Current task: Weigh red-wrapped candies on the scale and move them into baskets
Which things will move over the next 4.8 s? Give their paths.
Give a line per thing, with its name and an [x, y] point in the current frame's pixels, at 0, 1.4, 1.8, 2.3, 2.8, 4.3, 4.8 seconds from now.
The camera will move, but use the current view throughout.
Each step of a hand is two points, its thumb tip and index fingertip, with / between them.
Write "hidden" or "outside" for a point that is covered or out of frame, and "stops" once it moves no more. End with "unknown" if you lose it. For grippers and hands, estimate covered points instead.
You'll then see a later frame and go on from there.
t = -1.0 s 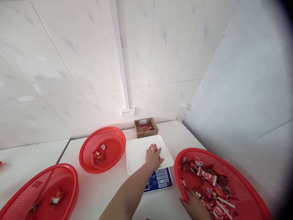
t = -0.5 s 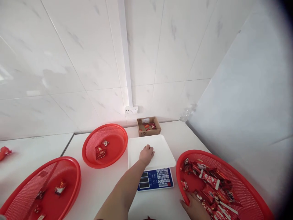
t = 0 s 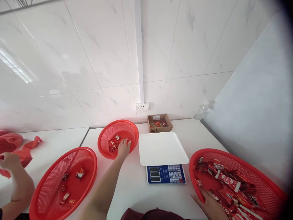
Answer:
red candy packet with white logo: hidden hidden hidden hidden [220, 167] [165, 152] [165, 152]
left hand: [129, 141]/[129, 140] [134, 160]/[134, 157] [142, 166]/[142, 163] [147, 169]/[147, 167] [148, 171]/[150, 169] [145, 174]/[146, 172] [146, 174]/[147, 172]
right hand: [194, 193]/[195, 189] [222, 184]/[224, 181] [220, 185]/[225, 180] [224, 187]/[222, 180] [215, 170]/[214, 169] [225, 187]/[229, 185] [240, 192]/[250, 185]

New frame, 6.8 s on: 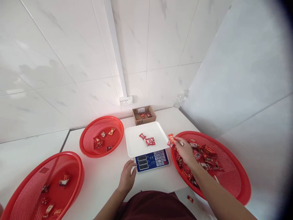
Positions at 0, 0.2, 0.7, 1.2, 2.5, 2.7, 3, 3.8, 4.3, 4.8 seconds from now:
small orange candy: [171, 137] [150, 137] [146, 135] [146, 131] stops
red and white wafer candy: [171, 143] [153, 141] [148, 138] [148, 134] stops
left hand: [135, 167]/[137, 166] [133, 168]/[135, 167] [128, 169]/[131, 167] [129, 168]/[131, 167] [136, 170]/[138, 167] [134, 168]/[136, 164] stops
right hand: [175, 141]/[174, 138] [155, 139]/[153, 138] [150, 134]/[149, 134] [154, 128]/[156, 126] [175, 163]/[174, 159] unknown

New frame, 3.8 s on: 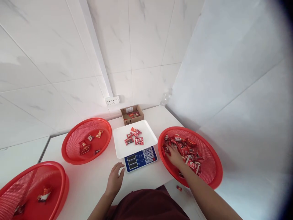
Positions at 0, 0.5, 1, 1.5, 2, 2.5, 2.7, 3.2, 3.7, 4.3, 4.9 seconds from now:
maroon candy packet: hidden hidden hidden hidden hidden hidden hidden [178, 155] [141, 173] [141, 173] [141, 180]
red candy packet with white lettering: hidden hidden hidden hidden hidden hidden hidden hidden [150, 182] [145, 176] [146, 184]
left hand: [122, 169]/[124, 166] [122, 169]/[124, 167] [122, 169]/[124, 167] [123, 170]/[125, 168] [123, 170]/[126, 168] [125, 170]/[128, 168] [125, 170]/[127, 168] [127, 171]/[129, 169] [144, 175]/[144, 171] [143, 175]/[144, 173] [147, 185]/[149, 173]

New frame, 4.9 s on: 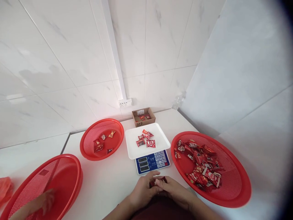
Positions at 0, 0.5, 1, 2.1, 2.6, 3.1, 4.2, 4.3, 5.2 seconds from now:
red plastic basket: [102, 139] [102, 139] [102, 139] [103, 149] [89, 189] [56, 193] stops
red plastic basket: [45, 189] [45, 189] [45, 189] [45, 189] [79, 143] [97, 139] stops
small red candy: [141, 137] [141, 137] [141, 137] [141, 137] [141, 137] [141, 137] [141, 137] [141, 137] [121, 134]
red candy with dark label: [141, 142] [141, 142] [141, 142] [141, 142] [141, 142] [141, 142] [106, 142] [103, 134] [103, 134]
maroon candy packet: [156, 182] [153, 182] [155, 185] [162, 173] [162, 174] [165, 169] [174, 160] stops
red candy packet with white lettering: [160, 186] [161, 193] [160, 195] [165, 184] [165, 186] [168, 179] [175, 166] stops
left hand: [162, 188]/[163, 175] [160, 184]/[158, 174] [157, 178]/[157, 186] [84, 158]/[74, 152] [72, 167]/[83, 155] [82, 158]/[90, 149] [121, 136]/[121, 132] [131, 138]/[132, 133] [122, 136]/[122, 134]
right hand: [155, 180]/[148, 183] [154, 174]/[153, 188] [155, 172]/[153, 191] [164, 166]/[162, 179] [162, 167]/[160, 180] [170, 162]/[166, 172] [176, 160]/[174, 161] stops

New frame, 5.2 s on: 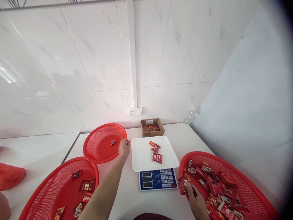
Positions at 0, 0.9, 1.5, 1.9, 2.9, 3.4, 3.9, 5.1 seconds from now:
small red candy: [128, 142] [120, 140] stops
red candy packet with white logo: [157, 158] [157, 158] [157, 158] [157, 158] [152, 151] [114, 143] stops
small orange candy: [152, 144] [152, 144] [152, 144] [151, 146] [104, 155] stops
red and white wafer candy: [156, 148] [153, 144] [113, 146] [108, 143] stops
maroon candy packet: [183, 183] [183, 184] [183, 183] [183, 183] [184, 184] [148, 167] [149, 158] [147, 152]
red candy packet with white lettering: [183, 190] [183, 190] [184, 190] [184, 190] [184, 191] [174, 187] [166, 187] [155, 156]
left hand: [129, 144]/[130, 142] [150, 150]/[153, 141] [128, 140]/[125, 134] [150, 153]/[154, 151] [149, 154]/[153, 148] [151, 166]/[152, 162] [152, 157]/[145, 154] [152, 189]/[151, 188]
right hand: [186, 184]/[183, 184] [187, 184]/[183, 183] [187, 184]/[184, 184] [187, 185]/[183, 184] [187, 184]/[183, 183] [175, 178]/[170, 182] [167, 182]/[163, 179] [205, 190]/[203, 188]

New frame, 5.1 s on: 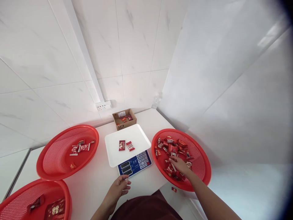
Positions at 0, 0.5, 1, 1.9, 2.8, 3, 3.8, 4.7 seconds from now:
orange-red candy bar: hidden hidden hidden hidden [153, 158] [149, 166] [138, 173] [123, 179]
left hand: [129, 178]/[129, 177] [128, 178]/[127, 179] [130, 177]/[129, 177] [131, 179]/[131, 178] [128, 157]/[124, 153] [137, 168]/[138, 164] [137, 166]/[143, 170] [121, 170]/[126, 171]
right hand: [170, 158]/[169, 157] [173, 154]/[177, 146] [179, 157]/[176, 157] unknown

